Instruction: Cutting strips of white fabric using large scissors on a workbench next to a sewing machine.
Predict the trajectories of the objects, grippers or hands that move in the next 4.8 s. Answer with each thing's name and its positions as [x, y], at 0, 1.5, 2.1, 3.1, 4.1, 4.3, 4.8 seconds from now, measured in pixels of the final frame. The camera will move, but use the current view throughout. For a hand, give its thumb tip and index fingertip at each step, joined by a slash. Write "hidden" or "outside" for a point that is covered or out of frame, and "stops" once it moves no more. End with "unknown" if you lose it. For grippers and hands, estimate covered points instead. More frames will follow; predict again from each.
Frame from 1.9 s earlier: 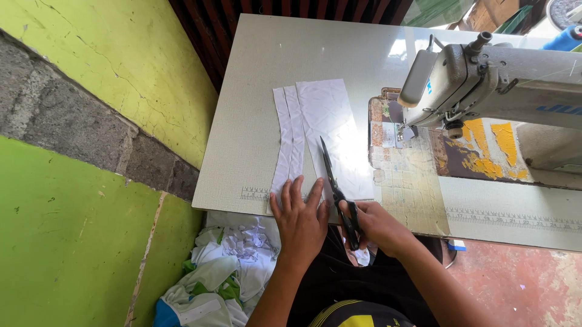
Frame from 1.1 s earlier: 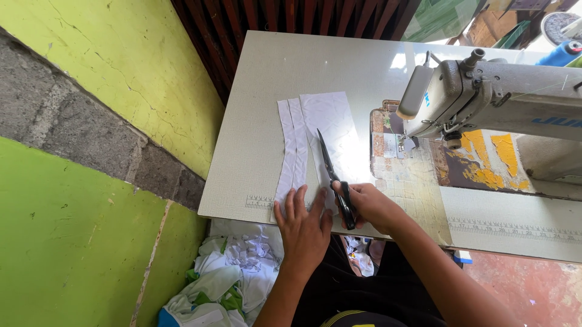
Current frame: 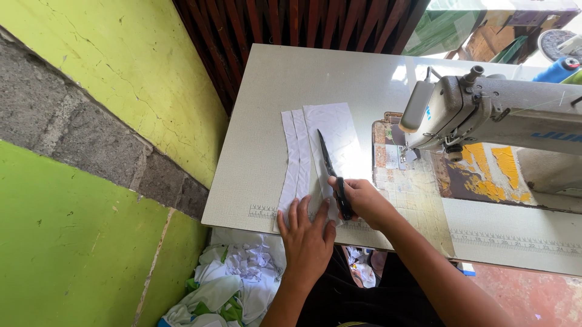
large black scissors: [333, 176] [324, 146] [324, 143] [383, 303] [367, 282] stops
right hand: [328, 178]/[339, 201] [321, 144]/[327, 168] [322, 138]/[325, 161] [394, 325]/outside [367, 304]/[380, 320] stops

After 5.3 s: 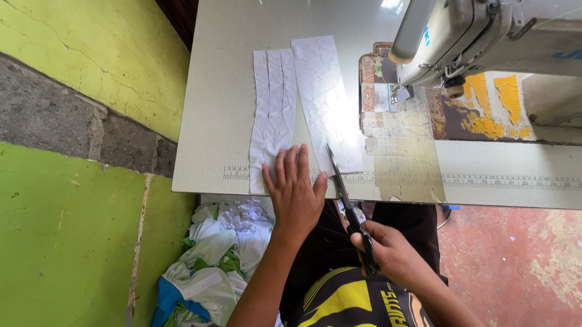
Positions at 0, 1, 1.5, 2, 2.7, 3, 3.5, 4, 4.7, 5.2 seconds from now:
large black scissors: [351, 213] [345, 187] [343, 179] [339, 162] [336, 145] [333, 140] [331, 129] [328, 115] [325, 102] [322, 91]
left hand: [324, 174]/[304, 146] [326, 174]/[305, 146] [325, 174]/[315, 147] stops
right hand: [351, 235]/[362, 248] [345, 203]/[353, 226] [342, 190]/[352, 212] [337, 174]/[342, 192] [332, 153]/[345, 175] [332, 148]/[341, 173] [326, 135]/[338, 158] [322, 117]/[337, 144] [318, 104]/[338, 126] [317, 88]/[327, 118]

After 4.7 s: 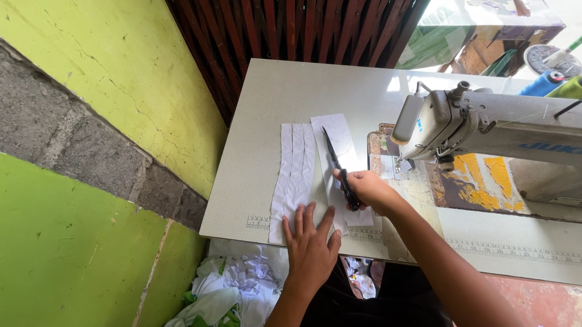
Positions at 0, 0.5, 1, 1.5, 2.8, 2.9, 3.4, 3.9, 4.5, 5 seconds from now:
large black scissors: [339, 169] [337, 160] [335, 158] [332, 153] [487, 208] [488, 207] [494, 217] [487, 209] stops
white fabric panel: [342, 166] [342, 166] [342, 166] [342, 166] [342, 166] [342, 166] [342, 166] [342, 166] [346, 167] [333, 157]
bunch of narrow white fabric strips: [294, 180] [294, 180] [294, 180] [294, 180] [282, 230] [269, 250] [245, 281] hidden hidden hidden
left hand: [338, 231]/[333, 207] [338, 232]/[333, 208] [338, 233]/[332, 209] [338, 233]/[332, 209] [255, 258]/[260, 244] [237, 281]/[243, 265] [234, 299]/[232, 285] [231, 239]/[230, 229] [345, 130]/[335, 113] [346, 160]/[338, 133]
right hand: [333, 171]/[350, 189] [333, 158]/[340, 182] [328, 156]/[338, 180] [326, 148]/[336, 171] [486, 225]/[493, 236] [488, 220]/[492, 231] [480, 218]/[479, 221] [483, 233]/[499, 231] [483, 233]/[495, 224] [483, 230]/[498, 226]

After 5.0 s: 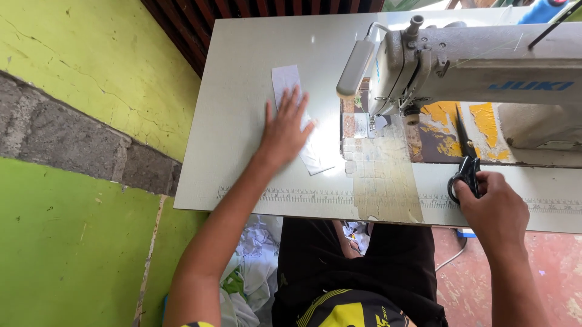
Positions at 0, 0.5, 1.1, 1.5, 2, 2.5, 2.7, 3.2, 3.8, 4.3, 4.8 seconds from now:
large black scissors: [468, 160] [471, 155] [470, 160] [470, 160] [470, 160] [470, 160] [470, 160] [470, 160] [473, 161] [477, 166] [429, 240]
white fabric panel: [302, 120] [308, 142] [306, 141] [306, 146] [278, 159] [300, 147] stops
left hand: [315, 122]/[307, 93] [305, 142]/[305, 114] [275, 87]/[277, 88] [270, 97]/[273, 100] [243, 102]/[241, 97] [262, 84]/[266, 88] [264, 100]/[268, 92] [270, 112]/[267, 98] [316, 194]/[305, 166] [301, 190]/[288, 166] [301, 192]/[288, 170]
right hand: [460, 184]/[478, 179] [453, 186]/[456, 173] [319, 220]/[322, 190] [324, 218]/[325, 196] [328, 220]/[327, 218] [359, 222]/[361, 205] [324, 229]/[324, 198] [385, 215]/[391, 189] [462, 186]/[481, 172] [479, 192]/[491, 190] [444, 257]/[426, 264]

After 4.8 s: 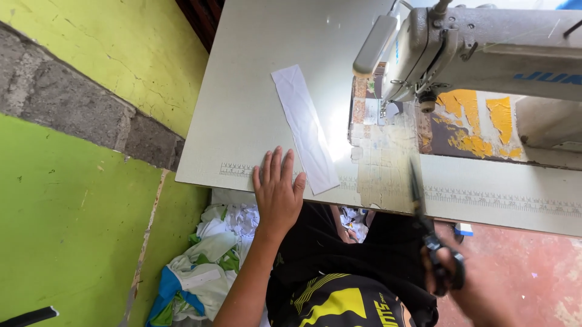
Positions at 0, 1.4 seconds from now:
large black scissors: [427, 232] [361, 225]
left hand: [303, 174]/[291, 151] [324, 185]/[311, 154]
right hand: [441, 249]/[422, 255] [356, 265]/[386, 270]

